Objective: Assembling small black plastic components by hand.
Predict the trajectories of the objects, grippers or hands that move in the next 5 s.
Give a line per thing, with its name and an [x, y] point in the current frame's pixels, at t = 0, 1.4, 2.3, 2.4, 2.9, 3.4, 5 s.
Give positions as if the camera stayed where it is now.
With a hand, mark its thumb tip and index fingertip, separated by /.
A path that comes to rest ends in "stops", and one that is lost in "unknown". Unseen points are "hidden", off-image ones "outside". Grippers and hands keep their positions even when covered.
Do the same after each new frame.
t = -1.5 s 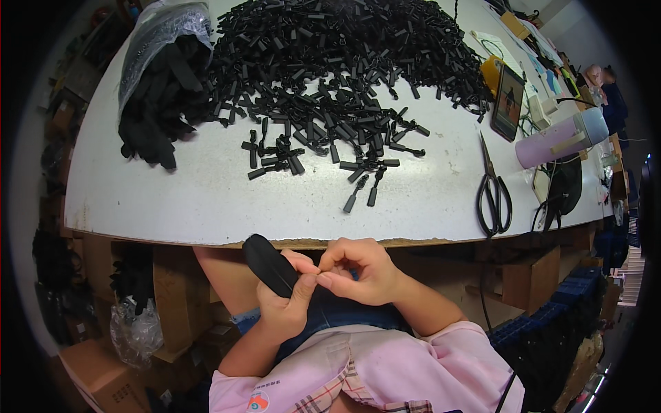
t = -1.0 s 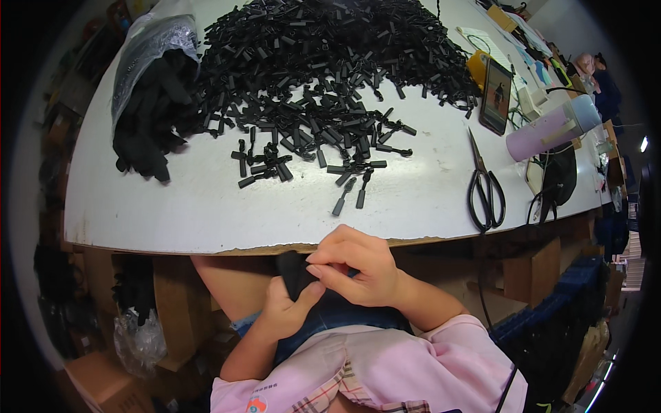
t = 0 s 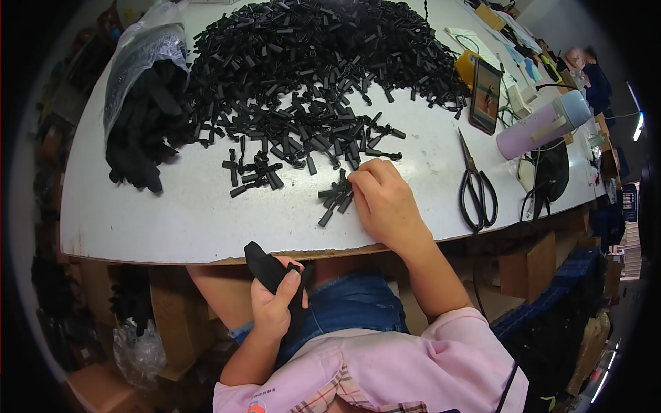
black zipper slider: [342, 183] [304, 257] [301, 266] [306, 264] [308, 265] [309, 271] [312, 264]
left hand: [295, 273]/[295, 267] [306, 278]/[302, 271] [301, 278]/[291, 265] [301, 279]/[291, 264] [302, 284]/[302, 270] [304, 283]/[301, 267] [313, 283]/[309, 278]
right hand: [360, 187]/[356, 179] [319, 276]/[300, 267] [315, 277]/[310, 266] [315, 278]/[313, 269] [315, 278]/[318, 277] [311, 281]/[314, 280] [317, 281]/[318, 271]

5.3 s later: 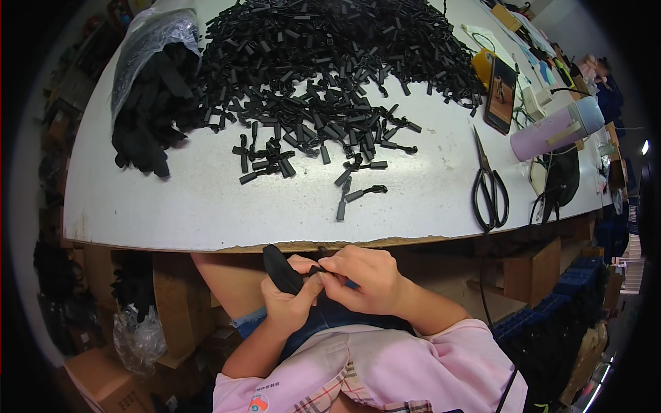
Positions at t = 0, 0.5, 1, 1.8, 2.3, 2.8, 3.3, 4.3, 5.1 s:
bundle of black zipper tapes: [285, 274] [261, 293] [282, 276] [300, 269] [290, 274] [290, 273] [283, 279] [282, 275] [277, 277]
black zipper slider: [365, 192] [365, 192] [365, 192] [363, 194] [315, 247] [322, 243] [319, 249] [323, 263] hidden
left hand: [321, 276]/[317, 269] [300, 281]/[297, 278] [320, 281]/[318, 266] [319, 264]/[322, 257] [327, 268]/[322, 260] [327, 272]/[323, 264] [320, 272]/[314, 258] [319, 272]/[319, 258] [315, 281]/[310, 273]
right hand: [328, 273]/[328, 264] [319, 303]/[317, 292] [326, 281]/[329, 271] [383, 204]/[383, 185] [340, 263]/[336, 254] [338, 266]/[334, 257] [331, 270]/[330, 261] [328, 273]/[328, 271] [326, 287]/[326, 276]

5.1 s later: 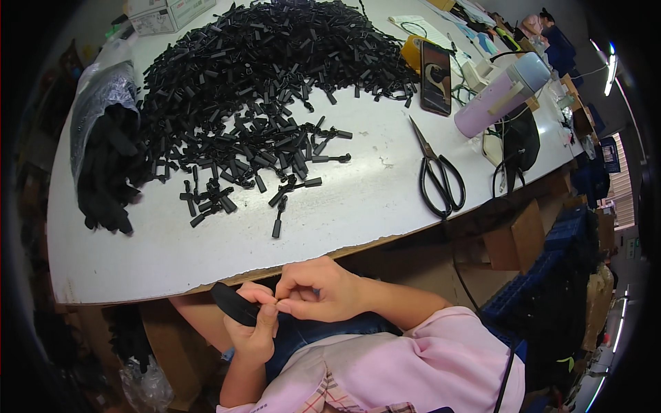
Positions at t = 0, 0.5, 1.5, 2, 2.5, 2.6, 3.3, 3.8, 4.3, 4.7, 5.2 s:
bundle of black zipper tapes: [239, 307] [247, 299] [241, 298] [247, 296] [249, 296] [248, 296] [242, 294] [246, 297] [251, 302] [243, 308] [243, 303]
black zipper slider: [307, 184] [307, 184] [288, 207] [290, 207] [294, 200] [294, 200] [296, 199] [303, 200] [270, 268] stops
left hand: [274, 304]/[269, 298] [267, 311]/[265, 274] [262, 291]/[260, 283] [274, 291]/[270, 279] [276, 291]/[273, 281] [274, 290]/[271, 280] [270, 288]/[265, 279] [273, 289]/[269, 281] [283, 295]/[277, 287] [271, 296]/[261, 283] [274, 300]/[273, 286]
right hand: [286, 308]/[284, 298] [273, 312]/[268, 300] [317, 210]/[308, 199] [313, 207]/[307, 200] [317, 210]/[319, 202] [317, 210]/[320, 203] [328, 207]/[324, 199] [320, 213]/[321, 206] [291, 293]/[275, 285] [283, 295]/[283, 284] [284, 295]/[286, 294]

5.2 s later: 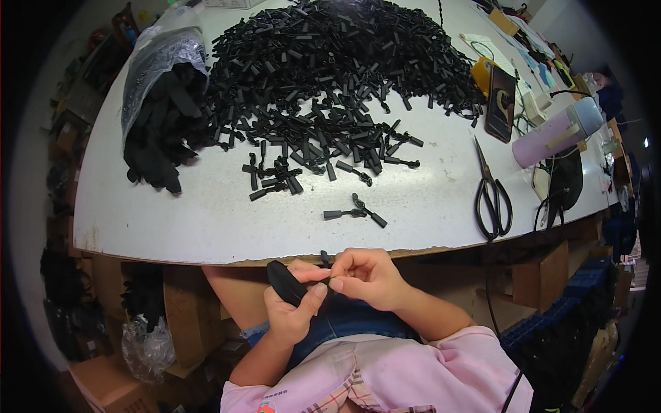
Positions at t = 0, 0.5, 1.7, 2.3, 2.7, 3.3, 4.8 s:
black zipper slider: [371, 214] [371, 214] [371, 214] [327, 247] [327, 260] [321, 263] [322, 266]
left hand: [323, 288]/[325, 274] [324, 289]/[323, 273] [328, 295]/[327, 291] [321, 280]/[317, 268] [325, 287]/[324, 275] [318, 283]/[309, 266] [322, 294]/[323, 278]
right hand: [334, 285]/[335, 284] [332, 290]/[332, 284] [335, 287]/[333, 287] [348, 242]/[346, 234] [334, 285]/[330, 273] [332, 282]/[334, 270] [332, 288]/[329, 284]

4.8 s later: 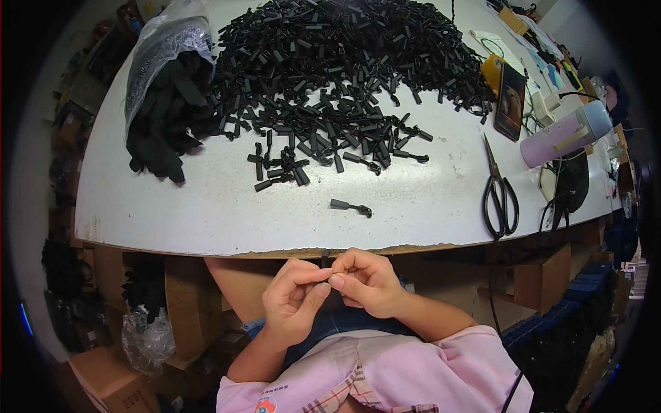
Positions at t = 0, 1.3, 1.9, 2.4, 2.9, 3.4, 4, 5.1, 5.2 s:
black zipper tape: [332, 299] [325, 296] [326, 302] [296, 271] hidden hidden hidden hidden hidden
left hand: [325, 288]/[327, 272] [321, 284]/[317, 277] [321, 288]/[318, 279] [261, 253]/[258, 251] [164, 135]/[144, 148] [145, 126]/[150, 148] [177, 116]/[166, 122] [141, 164]/[171, 154] [140, 168]/[171, 158]
right hand: [336, 282]/[333, 278] [329, 284]/[326, 271] [331, 289]/[327, 277] [320, 297]/[316, 285] [320, 298]/[319, 282] [317, 298]/[319, 288] [318, 304]/[316, 290] [235, 233]/[229, 200] [224, 222]/[217, 184]

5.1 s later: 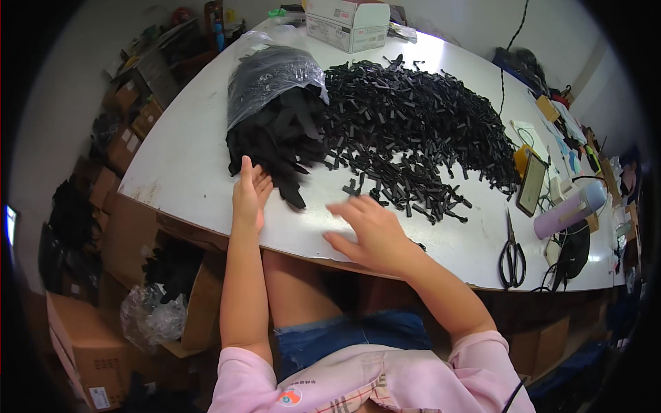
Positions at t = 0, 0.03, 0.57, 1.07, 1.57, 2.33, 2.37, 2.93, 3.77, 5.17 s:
bundle of black zipper tapes: hidden hidden [285, 141] [312, 134] [342, 107] [387, 271] [389, 274] [385, 272] [372, 276] [344, 279]
left hand: [243, 157]/[264, 161] [241, 160]/[262, 164] [245, 182]/[250, 175] [322, 165]/[307, 110] [368, 113]/[369, 121] [392, 297]/[394, 286] [393, 299]/[395, 289] [378, 292]/[379, 288] [386, 295]/[392, 286] [355, 271]/[357, 264]
right hand: [329, 238]/[331, 212] [321, 228]/[325, 197] [291, 162]/[296, 149] [349, 153]/[344, 147] [424, 112]/[423, 91] [404, 242]/[392, 205] [408, 238]/[398, 201] [520, 223]/[521, 206] [393, 272]/[386, 250] [357, 314]/[352, 294]

